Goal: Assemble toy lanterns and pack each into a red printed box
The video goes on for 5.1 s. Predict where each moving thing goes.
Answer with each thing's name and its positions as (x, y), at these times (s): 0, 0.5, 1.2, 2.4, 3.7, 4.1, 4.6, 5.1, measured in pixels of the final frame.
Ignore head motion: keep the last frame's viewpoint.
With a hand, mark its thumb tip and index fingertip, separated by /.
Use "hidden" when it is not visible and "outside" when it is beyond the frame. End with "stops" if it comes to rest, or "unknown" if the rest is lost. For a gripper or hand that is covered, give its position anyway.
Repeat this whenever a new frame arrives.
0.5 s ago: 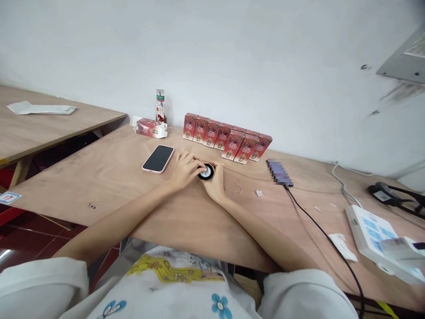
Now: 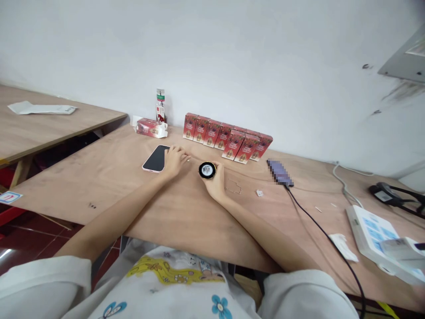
black and gold toy lantern: (207, 170) (208, 170) (208, 171) (199, 168) (194, 165) stops
left hand: (192, 156)/(189, 158) (191, 154)/(190, 156) (205, 167)/(203, 168) (209, 177)/(205, 163) (207, 173)/(197, 163) (206, 171)/(197, 162) (202, 167)/(193, 161) (200, 168)/(194, 161)
right hand: (201, 171)/(210, 165) (201, 172)/(211, 164) (202, 172)/(210, 164) (257, 194)/(250, 180) (198, 163)/(199, 163) (203, 168)/(199, 168) (199, 167)/(200, 168) (198, 166)/(200, 167)

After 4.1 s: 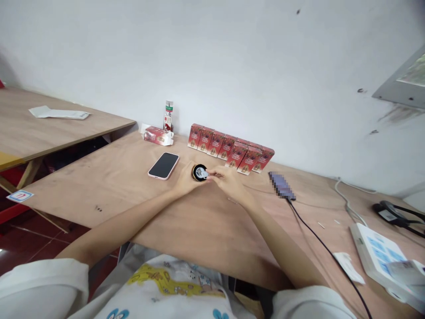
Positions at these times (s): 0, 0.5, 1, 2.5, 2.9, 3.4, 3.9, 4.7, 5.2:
black and gold toy lantern: (199, 173) (198, 171) (199, 172) (202, 175) (202, 175) (202, 177) (200, 171) (207, 185) (206, 187)
left hand: (210, 180)/(201, 171) (207, 176)/(198, 169) (205, 177)/(199, 170) (204, 180)/(201, 172) (204, 180)/(201, 172) (204, 180)/(202, 172) (205, 174)/(199, 169) (209, 192)/(208, 184) (210, 193)/(206, 185)
right hand: (208, 177)/(203, 176) (204, 176)/(204, 177) (203, 175)/(205, 175) (205, 180)/(206, 176) (204, 180)/(205, 178) (204, 180)/(204, 178) (199, 181)/(199, 171) (204, 195)/(206, 188) (203, 197)/(205, 189)

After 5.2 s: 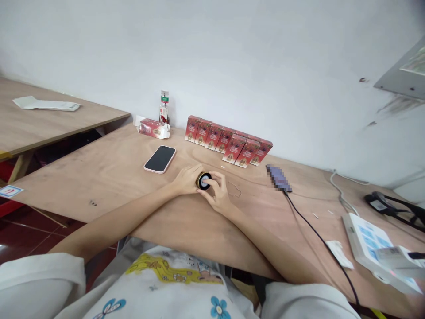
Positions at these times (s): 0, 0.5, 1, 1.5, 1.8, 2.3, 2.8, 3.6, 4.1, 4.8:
black and gold toy lantern: (203, 180) (203, 180) (203, 179) (201, 170) (202, 169) (204, 173) (202, 171) (202, 170) (204, 173) (205, 178)
left hand: (207, 186)/(203, 178) (203, 184)/(205, 166) (205, 183)/(205, 171) (206, 178)/(201, 163) (205, 177)/(199, 162) (207, 181)/(201, 173) (206, 178)/(200, 172) (206, 177)/(201, 171) (206, 180)/(204, 172) (207, 184)/(209, 172)
right hand: (200, 190)/(202, 183) (199, 188)/(202, 181) (200, 188)/(203, 180) (226, 166)/(225, 168) (222, 167)/(222, 170) (226, 167)/(224, 170) (213, 179)/(213, 180) (214, 181)/(210, 182) (216, 181)/(211, 181) (212, 181)/(210, 185)

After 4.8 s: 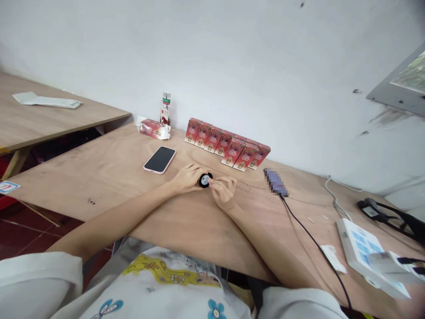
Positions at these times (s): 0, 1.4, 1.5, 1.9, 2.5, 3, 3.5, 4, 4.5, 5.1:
black and gold toy lantern: (205, 180) (205, 184) (205, 185) (197, 166) (187, 159) (188, 160) (191, 166) (196, 171) stops
left hand: (206, 186)/(208, 174) (208, 191)/(209, 179) (208, 192)/(209, 181) (202, 172)/(200, 159) (178, 154)/(181, 155) (178, 155)/(178, 155) (184, 158)/(183, 160) (189, 161)/(190, 164) stops
right hand: (211, 183)/(209, 187) (211, 182)/(209, 183) (211, 183)/(210, 184) (224, 176)/(231, 169) (225, 175)/(233, 177) (203, 189)/(206, 173) (206, 185)/(216, 169) stops

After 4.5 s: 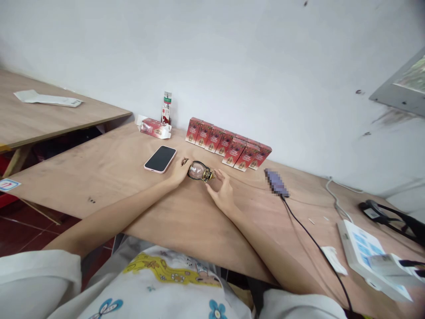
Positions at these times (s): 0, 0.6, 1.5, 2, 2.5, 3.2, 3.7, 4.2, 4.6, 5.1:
black and gold toy lantern: (197, 170) (198, 172) (200, 173) (209, 172) (230, 171) stops
red printed box with white flaps: (155, 128) (155, 128) (155, 128) (155, 128) (155, 128) (155, 125) (158, 129) (205, 164) (191, 173) (186, 170)
left hand: (191, 161)/(192, 163) (192, 162)/(193, 164) (193, 162)/(194, 163) (205, 178)/(204, 168) (217, 180)/(226, 170) (170, 138)/(174, 133) (171, 137)/(169, 140) (201, 187)/(206, 186) (197, 196)/(209, 182) (197, 191)/(200, 178)
right hand: (206, 184)/(217, 170) (206, 186)/(215, 170) (209, 186)/(213, 172) (222, 180)/(222, 169) (215, 184)/(209, 173) (211, 187)/(202, 183) (210, 189)/(203, 185) (208, 182)/(210, 173) (208, 181)/(206, 175) (204, 184)/(209, 178)

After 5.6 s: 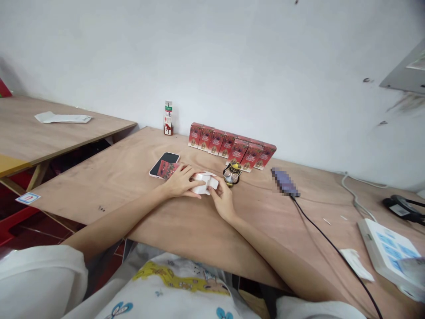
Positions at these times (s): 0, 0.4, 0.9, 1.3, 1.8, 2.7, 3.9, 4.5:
black and gold toy lantern: (232, 174) (232, 174) (232, 174) (232, 174) (232, 174) (231, 173) (208, 163) (208, 178)
red printed box with white flaps: (188, 177) (187, 178) (186, 179) (188, 180) (192, 182) (192, 181) (199, 187) (198, 186)
left hand: (201, 200)/(203, 184) (202, 191)/(207, 177) (200, 193)/(205, 183) (202, 197)/(206, 187) (203, 202)/(208, 187) (198, 178)/(198, 158) (205, 191)/(192, 165) (205, 194)/(203, 168)
right hand: (210, 187)/(209, 179) (215, 186)/(216, 181) (209, 190)/(209, 184) (207, 191)/(211, 187) (206, 192)/(208, 178) (227, 176)/(235, 163) (202, 174)/(211, 148) (219, 166)/(206, 168)

